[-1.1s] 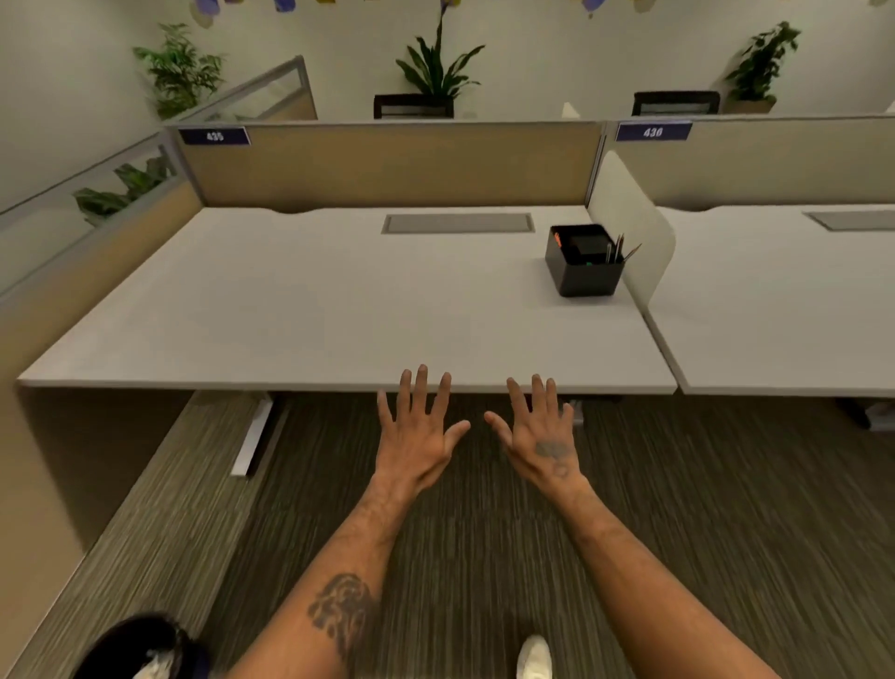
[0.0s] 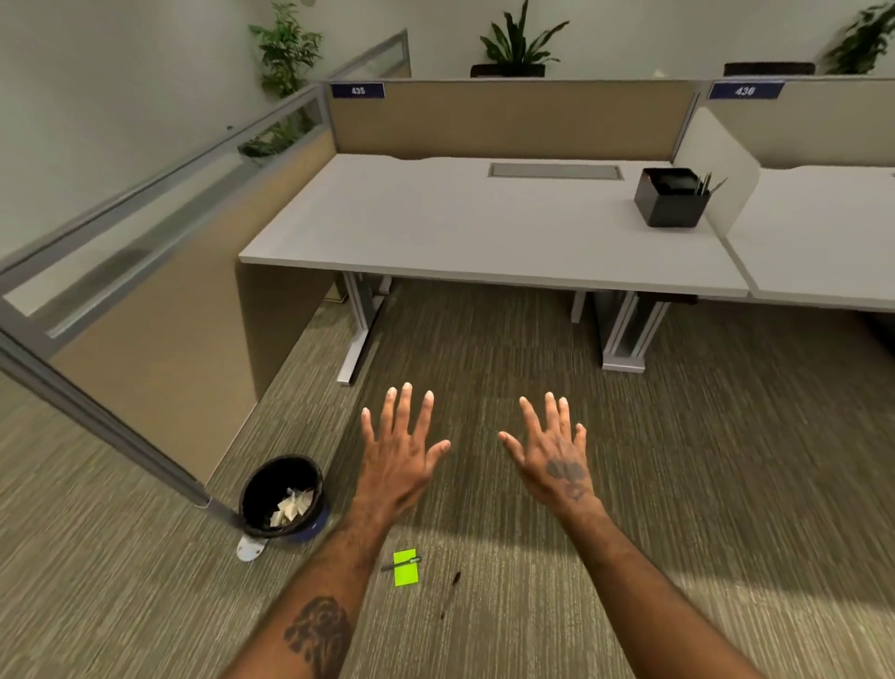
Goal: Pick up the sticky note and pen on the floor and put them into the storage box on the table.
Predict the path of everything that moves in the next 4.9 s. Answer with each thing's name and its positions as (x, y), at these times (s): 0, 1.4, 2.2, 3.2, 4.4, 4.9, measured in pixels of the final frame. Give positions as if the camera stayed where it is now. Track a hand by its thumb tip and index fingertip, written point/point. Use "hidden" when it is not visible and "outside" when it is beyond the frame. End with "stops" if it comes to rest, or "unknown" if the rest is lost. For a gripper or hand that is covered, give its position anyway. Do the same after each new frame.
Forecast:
green sticky note pad: (406, 568) (406, 568) (406, 568) (406, 568) (437, 530) (495, 433)
dark pen with silver clip: (401, 564) (401, 564) (401, 564) (393, 563) (385, 525) (428, 419)
dark pen with black cap: (450, 595) (450, 595) hidden (396, 564) (387, 526) (432, 420)
left hand: (445, 440)/(424, 391) (393, 546)/(391, 517) (403, 569)/(401, 551) (398, 557)/(407, 557) (390, 516)/(398, 511) (438, 413)/(447, 407)
right hand: (506, 433)/(527, 400) (427, 553)/(445, 538) (433, 580)/(451, 566) (400, 563)/(398, 555) (439, 531)/(440, 530) (497, 434)/(496, 433)

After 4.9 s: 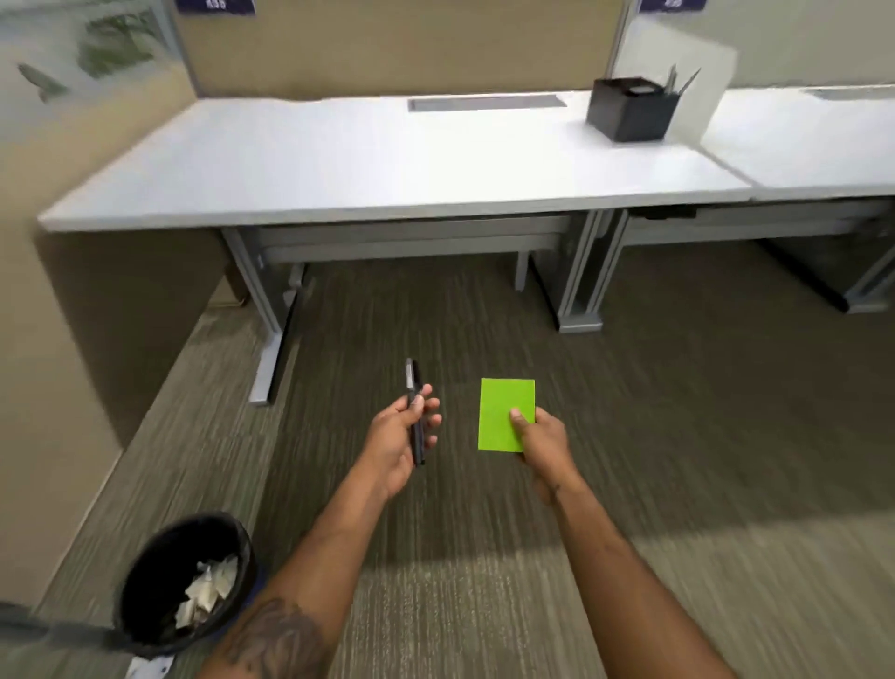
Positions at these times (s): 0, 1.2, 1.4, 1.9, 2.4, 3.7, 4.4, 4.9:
green sticky note pad: (506, 414) (661, 101) (664, 82) (683, 54) (686, 28) (616, 51) (616, 76) (616, 76)
dark pen with silver clip: (413, 412) (562, 44) (570, 28) (607, 27) (617, 25) (582, 49) (635, 16) (627, 35)
dark pen with black cap: (420, 412) (574, 38) (581, 21) (616, 22) (624, 22) (584, 53) (643, 11) (655, 28)
left hand: (421, 401)/(433, 389) (560, 49)/(576, 51) (568, 30)/(584, 36) (599, 32)/(611, 29) (606, 28)/(617, 31) (577, 56)/(582, 55) (636, 24)/(639, 30) (628, 50)/(626, 48)
right hand: (510, 415)/(504, 414) (667, 96)/(653, 107) (670, 80)/(659, 88) (685, 56)/(681, 57) (685, 28)/(702, 19) (614, 52)/(620, 55) (648, 4)/(647, 3) (658, 30)/(659, 28)

